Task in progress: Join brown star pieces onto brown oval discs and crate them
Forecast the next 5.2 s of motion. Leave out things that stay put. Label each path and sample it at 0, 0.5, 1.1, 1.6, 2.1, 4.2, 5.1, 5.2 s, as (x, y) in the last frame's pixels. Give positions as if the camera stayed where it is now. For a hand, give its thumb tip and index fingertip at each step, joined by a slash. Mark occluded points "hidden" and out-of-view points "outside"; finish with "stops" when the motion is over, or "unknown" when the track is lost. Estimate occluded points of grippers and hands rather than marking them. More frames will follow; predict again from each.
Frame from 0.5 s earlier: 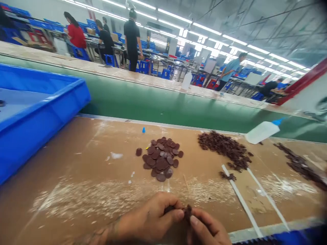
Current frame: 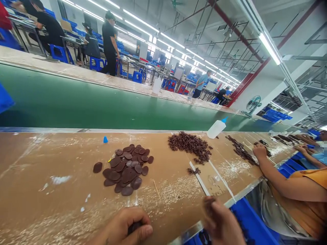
brown star piece: (208, 203) (222, 179) (220, 179) (220, 179) (220, 177) (173, 215) (140, 206) (140, 207)
brown oval disc: (135, 227) (136, 227) (136, 227) (137, 228) (137, 228) hidden (136, 200) (136, 201)
right hand: (208, 204)/(202, 206) (222, 178)/(223, 179) (220, 178)/(221, 178) (220, 178)/(222, 177) (219, 176)/(221, 176) (173, 217)/(169, 220) (140, 208)/(138, 207) (139, 207)/(137, 207)

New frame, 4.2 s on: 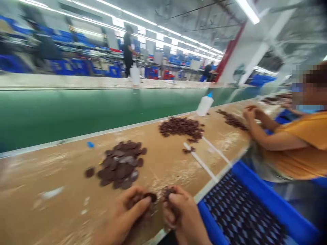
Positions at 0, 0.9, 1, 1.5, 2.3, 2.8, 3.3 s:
brown star piece: (168, 194) (135, 196) (134, 197) (140, 190) (138, 194) (141, 191) (140, 192)
brown oval disc: hidden (131, 192) (131, 192) (136, 191) (135, 195) (137, 195) (136, 197)
right hand: (167, 196)/(166, 198) (133, 198)/(134, 197) (133, 198)/(132, 198) (135, 194)/(134, 195) (131, 196)/(134, 193) (137, 194)/(136, 195) (137, 193)/(137, 193)

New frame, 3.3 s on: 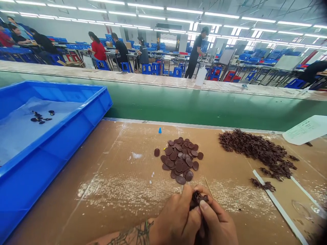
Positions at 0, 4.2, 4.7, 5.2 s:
brown star piece: (199, 198) outside outside hidden
brown oval disc: (195, 200) outside outside hidden
right hand: (199, 199)/(194, 196) outside unknown

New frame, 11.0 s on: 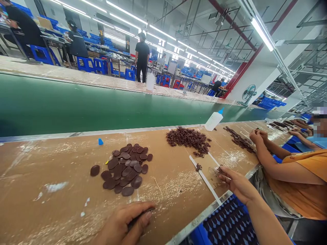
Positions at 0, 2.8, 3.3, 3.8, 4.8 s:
brown star piece: (218, 171) (164, 200) (160, 199) (156, 199) (154, 197)
brown oval disc: (146, 212) (145, 199) (140, 195) (144, 198) (136, 189)
left hand: (151, 215)/(157, 207) (147, 206)/(147, 195) (144, 196)/(147, 190) (147, 200)/(148, 197) (139, 190)/(140, 189)
right hand: (218, 168)/(220, 168) (170, 199)/(160, 216) unknown

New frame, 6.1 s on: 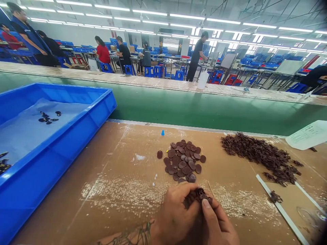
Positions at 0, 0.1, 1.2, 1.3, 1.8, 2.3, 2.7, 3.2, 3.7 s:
brown star piece: (203, 197) (203, 195) (206, 201) (206, 199) (206, 200) (206, 203) (207, 202) (209, 205) (210, 204)
brown oval disc: (193, 197) (193, 196) (197, 204) (198, 203) (198, 204) (198, 207) (200, 205) (201, 207) (202, 204)
left hand: (198, 199)/(203, 192) (198, 200)/(203, 193) (203, 208)/(208, 206) (203, 208)/(208, 207) (204, 209)/(208, 209) (203, 209)/(206, 211) (204, 209)/(206, 213) (204, 212)/(214, 206) (208, 216)/(222, 199)
right hand: (207, 199)/(201, 197) (206, 199)/(200, 197) (206, 204)/(202, 198) (205, 205)/(200, 197) (207, 205)/(202, 196) (209, 207)/(205, 197) (209, 207)/(204, 198) (212, 208)/(206, 202) (213, 205)/(206, 196)

